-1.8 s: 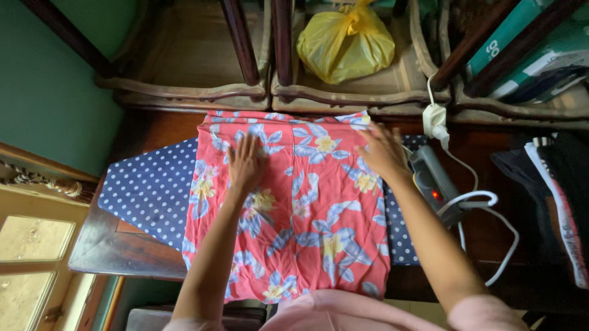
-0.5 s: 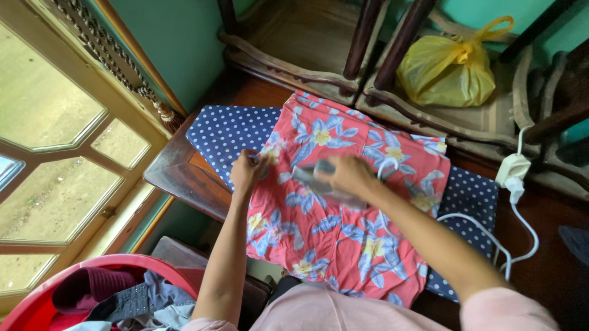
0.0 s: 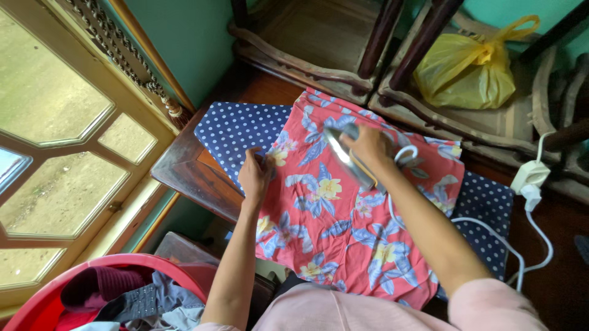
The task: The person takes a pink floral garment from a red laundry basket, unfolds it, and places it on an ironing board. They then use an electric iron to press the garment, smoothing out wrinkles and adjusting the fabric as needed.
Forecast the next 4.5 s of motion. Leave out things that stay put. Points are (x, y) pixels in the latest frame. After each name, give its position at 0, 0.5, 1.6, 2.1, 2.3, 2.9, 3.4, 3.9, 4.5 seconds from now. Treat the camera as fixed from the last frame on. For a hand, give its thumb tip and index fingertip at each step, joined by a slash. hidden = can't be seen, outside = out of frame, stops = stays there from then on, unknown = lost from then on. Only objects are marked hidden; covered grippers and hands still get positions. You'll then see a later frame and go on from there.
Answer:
gray electric iron: (354, 156) (336, 139) (304, 136) (306, 171) (324, 136) (341, 175) (364, 213) (403, 179) (456, 191)
left hand: (270, 157)/(258, 151) (264, 158)/(258, 151) (261, 158)/(253, 151) (261, 160)/(254, 153) (261, 161)/(255, 155) (265, 158)/(257, 155) (317, 156)/(313, 138) (319, 155)/(315, 136) (320, 154)/(317, 136)
right hand: (340, 137)/(353, 130) (321, 124)/(333, 113) (287, 125)/(301, 116) (291, 160)/(304, 146) (307, 122)/(323, 112) (326, 164)/(339, 152) (354, 203)/(371, 191) (397, 159)/(416, 153) (451, 168)/(471, 168)

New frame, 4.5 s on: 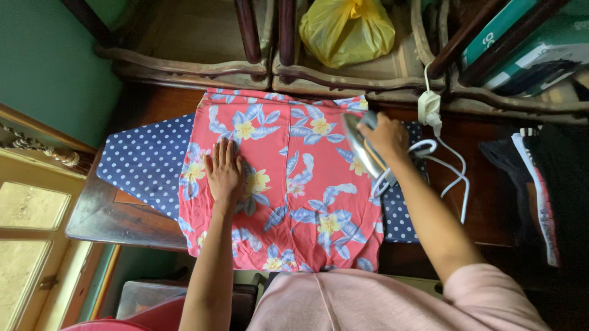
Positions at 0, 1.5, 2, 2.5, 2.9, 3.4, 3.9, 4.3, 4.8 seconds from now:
pink floral garment: (283, 182) (283, 182) (283, 182) (287, 179) (286, 166) (287, 164) (282, 157) (284, 157) (288, 162)
gray electric iron: (370, 145) (328, 164) (404, 156) (408, 161) stops
left hand: (238, 158)/(229, 141) (239, 157)/(229, 139) (239, 157)/(228, 140) (232, 166)/(215, 148) (237, 124)/(222, 108) (236, 111)/(229, 99) (300, 170)/(300, 148) (302, 175)/(303, 151) (364, 223)/(370, 206)
right hand: (357, 127)/(374, 120) (314, 151)/(328, 136) (398, 133)/(420, 121) (323, 166)/(335, 143) (322, 124)/(334, 107) (328, 125)/(338, 108) (360, 211)/(357, 199) (374, 221)/(375, 222) (402, 145)/(414, 125)

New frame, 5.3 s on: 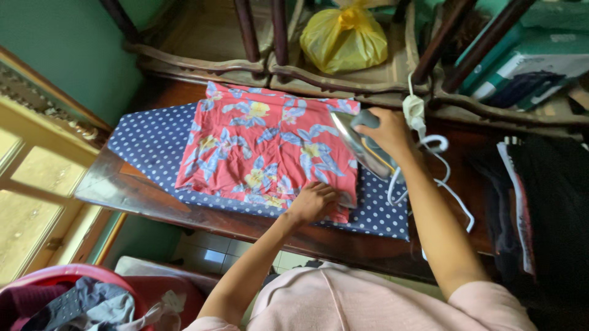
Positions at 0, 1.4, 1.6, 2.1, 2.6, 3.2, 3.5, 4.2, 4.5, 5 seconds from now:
pink floral garment: (272, 152) (276, 149) (275, 151) (266, 151) (259, 148) (256, 143) (255, 144) (254, 144) (259, 144) (264, 142)
gray electric iron: (366, 143) (293, 141) (275, 147) (260, 128) (231, 132) (217, 121) (212, 142) (212, 153) (262, 127) (328, 138)
left hand: (335, 205)/(337, 197) (175, 171)/(170, 175) (183, 168)/(174, 172) (172, 164)/(166, 169) (167, 153)/(165, 161) (168, 153)/(165, 160) (166, 155)/(159, 158) (162, 153)/(150, 151) (190, 138)/(187, 129) (229, 123)/(223, 108)
right hand: (355, 129)/(365, 119) (276, 129)/(286, 119) (255, 132)/(266, 126) (237, 115)/(249, 102) (209, 123)/(219, 109) (194, 112)/(202, 98) (191, 134)/(200, 119) (191, 145)/(199, 132) (242, 112)/(258, 100) (316, 119)/(334, 112)

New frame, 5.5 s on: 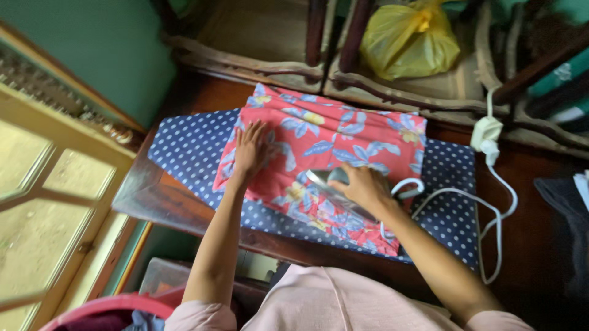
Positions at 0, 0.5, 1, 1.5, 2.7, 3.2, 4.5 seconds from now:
gray electric iron: (345, 193) (278, 201) (262, 197) (257, 202) (225, 193) (231, 189) (423, 213)
left hand: (268, 143)/(265, 123) (231, 197)/(210, 174) (216, 187)/(202, 187) (221, 189)/(210, 183) (203, 192)/(189, 185) (200, 190)/(186, 183) (267, 166)/(257, 147)
right hand: (331, 185)/(342, 168) (272, 184)/(280, 161) (262, 178)/(273, 158) (257, 178)/(268, 156) (225, 170)/(227, 145) (227, 168)/(235, 150) (398, 188)/(407, 177)

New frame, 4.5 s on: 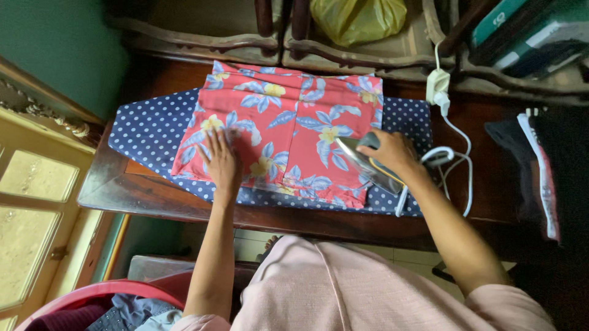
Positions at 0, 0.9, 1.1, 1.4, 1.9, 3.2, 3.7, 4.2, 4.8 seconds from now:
pink floral garment: (281, 136) (290, 135) (292, 138) (294, 138) (294, 138) (305, 139) (308, 153) (299, 118) (297, 158)
gray electric iron: (375, 163) (417, 168) (418, 168) (398, 155) (367, 196) (422, 154) stops
left hand: (233, 148)/(219, 130) (370, 199)/(376, 194) (375, 217)/(381, 213) (322, 178)/(323, 164) (287, 156)/(281, 138) (221, 191)/(224, 173) (222, 156)/(229, 152) (240, 177)/(241, 151) (219, 232)/(230, 222)
right hand: (358, 150)/(366, 139) (406, 145)/(425, 136) (407, 146)/(425, 141) (389, 140)/(403, 128) (350, 195)/(353, 172) (366, 173)/(366, 172) (385, 168)/(376, 161) (345, 183)/(343, 156) (356, 231)/(338, 226)

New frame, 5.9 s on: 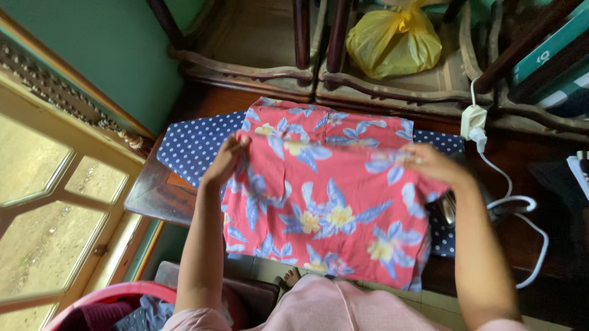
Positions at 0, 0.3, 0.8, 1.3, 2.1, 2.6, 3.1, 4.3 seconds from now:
pink floral garment: (329, 195) (329, 161) (321, 170) (323, 189) (324, 192) (330, 183) (326, 184) (320, 186)
gray electric iron: (451, 204) (451, 204) (451, 204) (451, 204) (451, 204) (451, 204) (451, 204) (272, 173)
left hand: (245, 139)/(248, 137) (250, 83)/(246, 77) (282, 156)/(274, 139) (272, 208)/(268, 192) (286, 161)/(288, 146) (264, 116)/(259, 113) (270, 121)/(260, 100) (229, 170)/(221, 167)
right hand: (400, 163)/(398, 152) (386, 90)/(390, 81) (347, 158)/(356, 138) (353, 219)/(360, 203) (373, 165)/(378, 155) (389, 129)/(388, 112) (408, 126)/(413, 116) (255, 169)/(259, 153)

